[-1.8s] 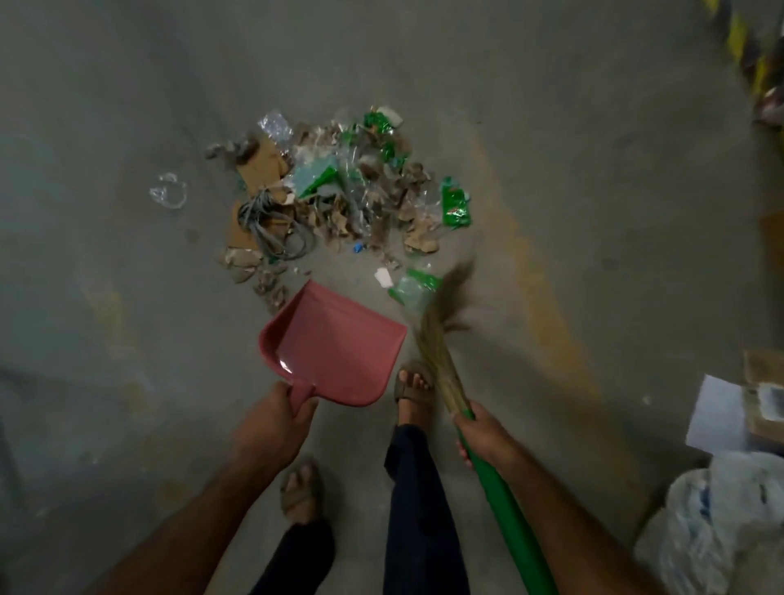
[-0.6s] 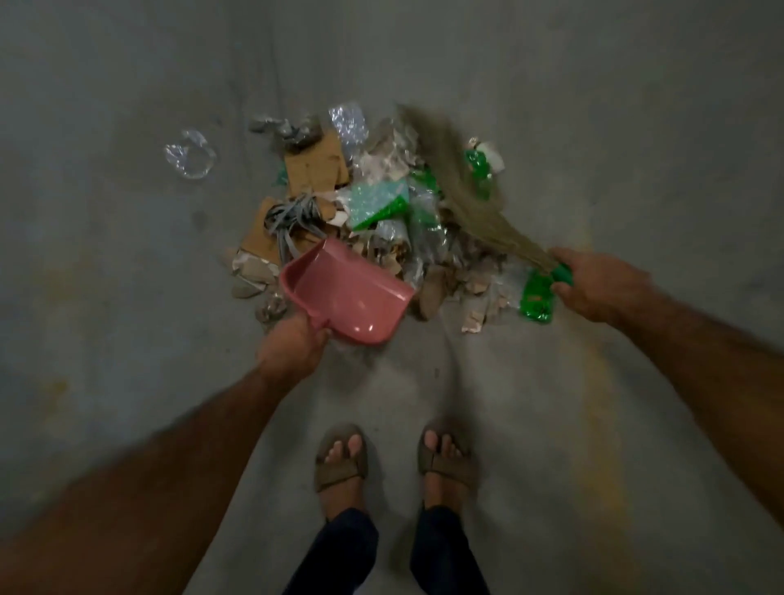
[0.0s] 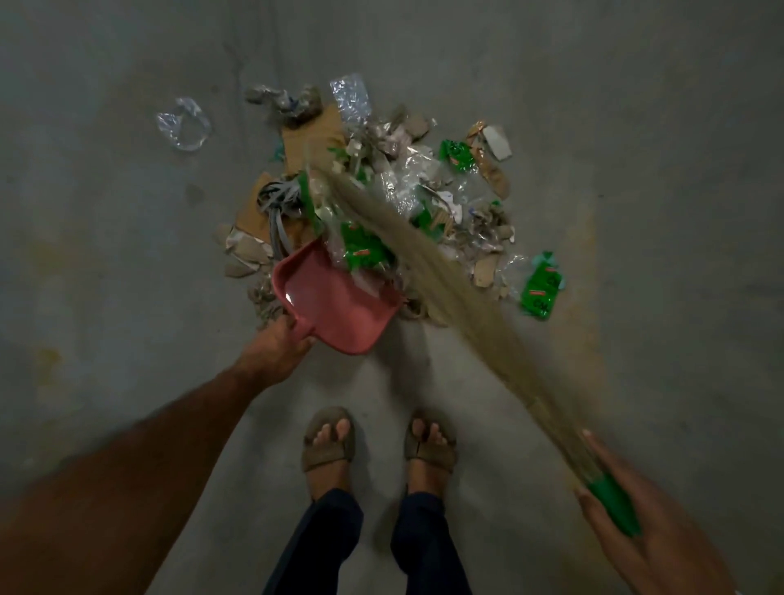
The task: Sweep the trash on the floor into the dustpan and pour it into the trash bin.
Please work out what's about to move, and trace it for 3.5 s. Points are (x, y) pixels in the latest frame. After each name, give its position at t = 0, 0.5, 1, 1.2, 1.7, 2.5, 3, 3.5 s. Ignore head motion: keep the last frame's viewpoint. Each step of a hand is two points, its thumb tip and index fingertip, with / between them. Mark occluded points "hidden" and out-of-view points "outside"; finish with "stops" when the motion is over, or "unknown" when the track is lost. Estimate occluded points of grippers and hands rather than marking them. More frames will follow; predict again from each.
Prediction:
red plastic dustpan: (336, 298) (361, 290) (342, 314) (344, 329) (328, 440) hidden hidden hidden
grass broom with green handle: (484, 325) (475, 316) (443, 395) (443, 424) (464, 560) hidden hidden hidden
pile of cardboard scraps and plastic wrappers: (386, 202) (385, 210) (389, 236) (391, 237) (431, 226) stops
left hand: (311, 343)/(306, 326) (341, 329)/(331, 313) (338, 364)/(326, 357) (336, 386)/(322, 386) (301, 515)/(283, 501) unknown
right hand: (580, 504)/(585, 433) (532, 393)/(535, 352) (521, 519)/(522, 456) (537, 575)/(540, 503) outside unknown

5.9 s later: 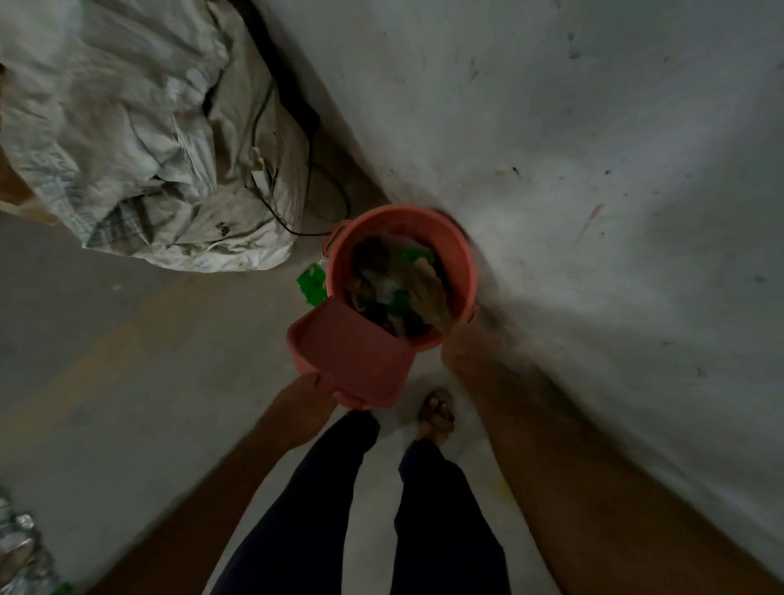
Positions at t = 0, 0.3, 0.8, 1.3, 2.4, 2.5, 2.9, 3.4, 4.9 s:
red plastic dustpan: (352, 352) (350, 347) (370, 377) outside outside outside outside outside outside
grass broom with green handle: hidden (432, 304) (496, 391) (252, 543) outside outside outside outside outside
pile of cardboard scraps and plastic wrappers: (18, 552) (18, 552) (18, 552) (18, 552) (18, 552) (18, 552) (18, 552) (18, 552) outside
left hand: (337, 389)/(339, 393) (334, 384)/(334, 379) (350, 431)/(348, 413) outside outside outside outside outside outside

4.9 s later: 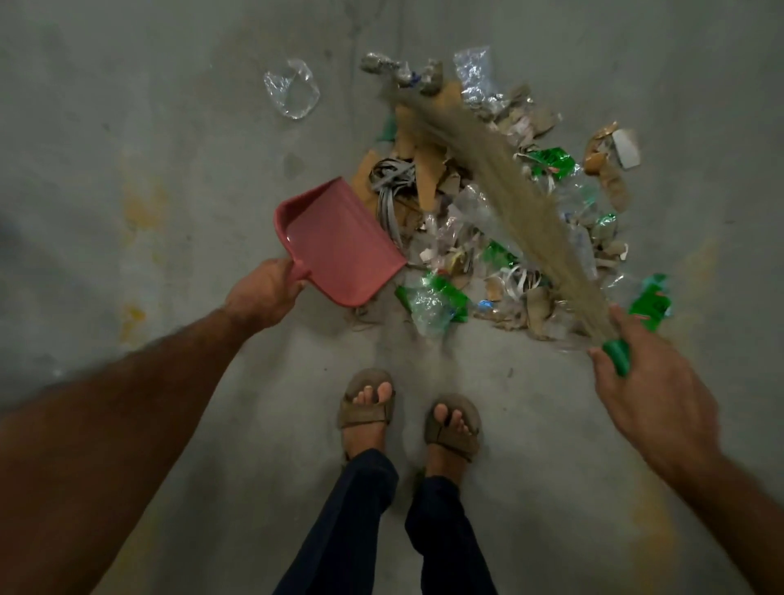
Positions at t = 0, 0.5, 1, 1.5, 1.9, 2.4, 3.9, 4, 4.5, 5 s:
red plastic dustpan: (339, 243) (361, 251) (397, 299) (481, 314) (499, 291) (472, 319) hidden hidden hidden outside
grass broom with green handle: (533, 227) (480, 274) (517, 356) (704, 298) (622, 388) (583, 430) hidden hidden hidden hidden
pile of cardboard scraps and plastic wrappers: (490, 209) (506, 205) (496, 207) (481, 205) (467, 194) (462, 194) (457, 201) stops
left hand: (302, 283)/(296, 273) (318, 275)/(312, 270) (357, 334)/(349, 318) (451, 337)/(445, 323) (471, 319)/(464, 300) (442, 355)/(433, 340) unknown
right hand: (598, 351)/(616, 311) (563, 358)/(561, 315) (591, 511)/(605, 457) (720, 416)/(744, 388) (674, 466)/(676, 427) outside/(653, 559) unknown

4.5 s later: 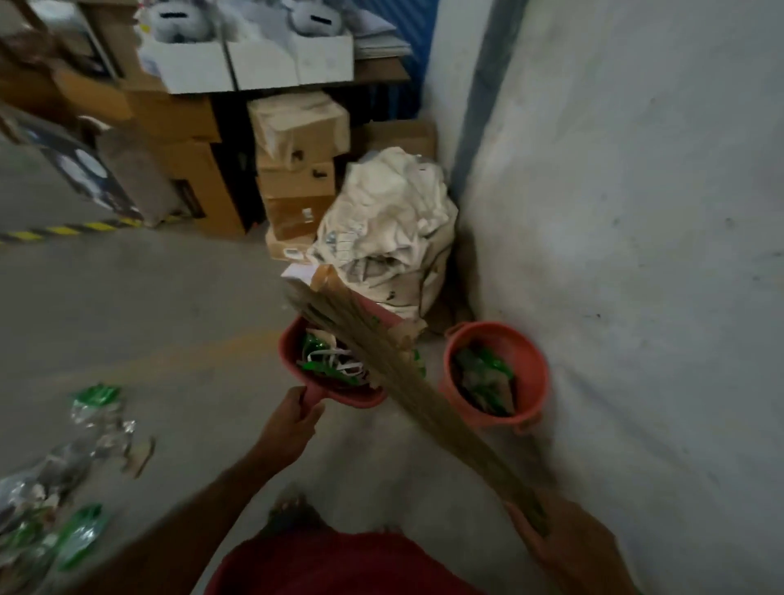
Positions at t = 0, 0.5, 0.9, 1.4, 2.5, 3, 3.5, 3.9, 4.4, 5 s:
red plastic dustpan: (343, 356) (485, 340) (503, 345) (500, 334) (411, 329) (189, 440) outside outside (37, 496) (38, 561)
grass broom with green handle: (423, 402) (538, 392) (550, 384) (576, 382) (485, 314) (267, 383) (114, 421) (71, 374) (94, 382) (109, 411)
left hand: (320, 407)/(314, 398) (462, 366)/(454, 361) (485, 353)/(485, 355) (495, 346)/(489, 343) (416, 366)/(392, 366) (215, 492)/(196, 506) outside (6, 556)/outside (54, 512)/(52, 522) (60, 578)/(54, 593)
right hand: (508, 519)/(519, 502) (593, 530)/(615, 522) (576, 438)/(587, 461) (587, 440)/(606, 428) (547, 373)/(544, 359) (359, 414)/(364, 405) (202, 434)/(210, 416) (114, 385)/(127, 371) (112, 384)/(119, 378) (146, 406)/(147, 402)

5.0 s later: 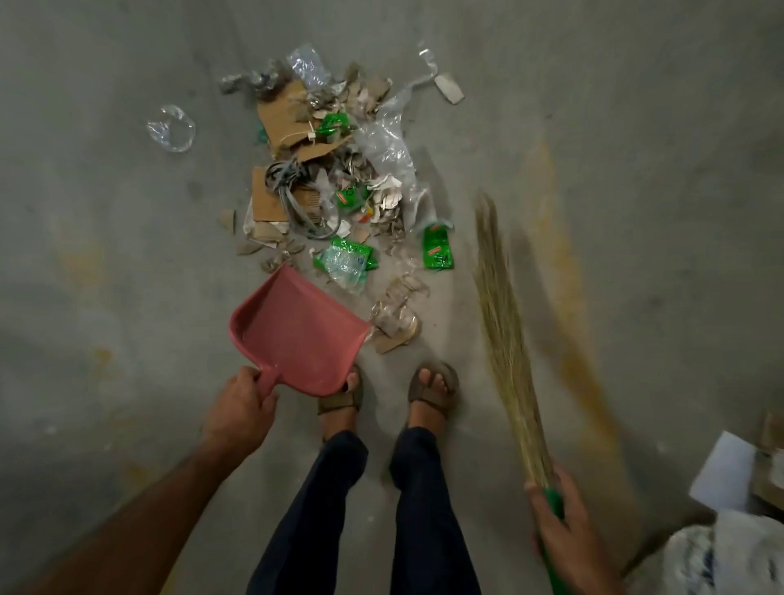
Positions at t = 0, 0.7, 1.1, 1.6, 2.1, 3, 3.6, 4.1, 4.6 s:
red plastic dustpan: (300, 332) (266, 369) (284, 370) (307, 340) (338, 291) (365, 300) (345, 391) outside hidden
grass broom with green handle: (514, 374) (440, 444) (465, 376) (497, 389) (501, 227) (451, 378) outside outside hidden
pile of cardboard scraps and plastic wrappers: (337, 178) (337, 178) (337, 178) (337, 178) (337, 178) (325, 175) (326, 161) stops
left hand: (274, 392)/(259, 387) (245, 433)/(231, 425) (259, 433)/(247, 425) (282, 391)/(271, 389) (320, 320)/(308, 319) (340, 340)/(330, 330) (282, 478)/(268, 448) outside outside
right hand: (528, 484)/(535, 465) (519, 587)/(516, 535) (520, 457)/(524, 428) (579, 544)/(574, 503) (535, 295)/(547, 269) (519, 464)/(516, 426) outside unknown

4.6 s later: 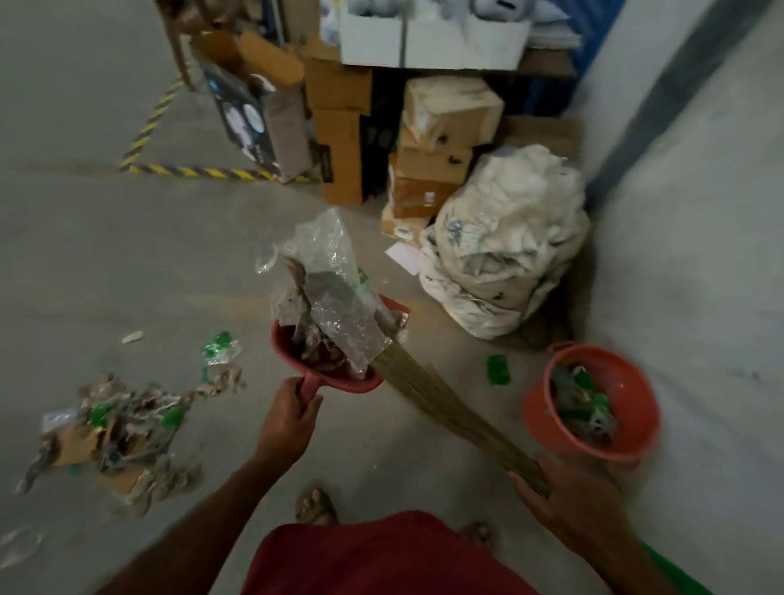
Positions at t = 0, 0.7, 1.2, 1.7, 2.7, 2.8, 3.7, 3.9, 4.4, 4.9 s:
red plastic dustpan: (333, 346) (663, 408) (650, 385) (640, 367) (603, 389) (604, 392) (662, 418) (634, 404) (411, 440) (211, 551)
grass broom with green handle: (429, 395) (735, 495) (733, 458) (738, 445) (665, 423) (659, 421) (780, 482) (747, 439) (534, 403) (342, 422)
left hand: (319, 398)/(310, 388) (630, 424)/(616, 413) unknown
right hand: (514, 484)/(537, 489) outside outside (771, 508)/(779, 532) unknown

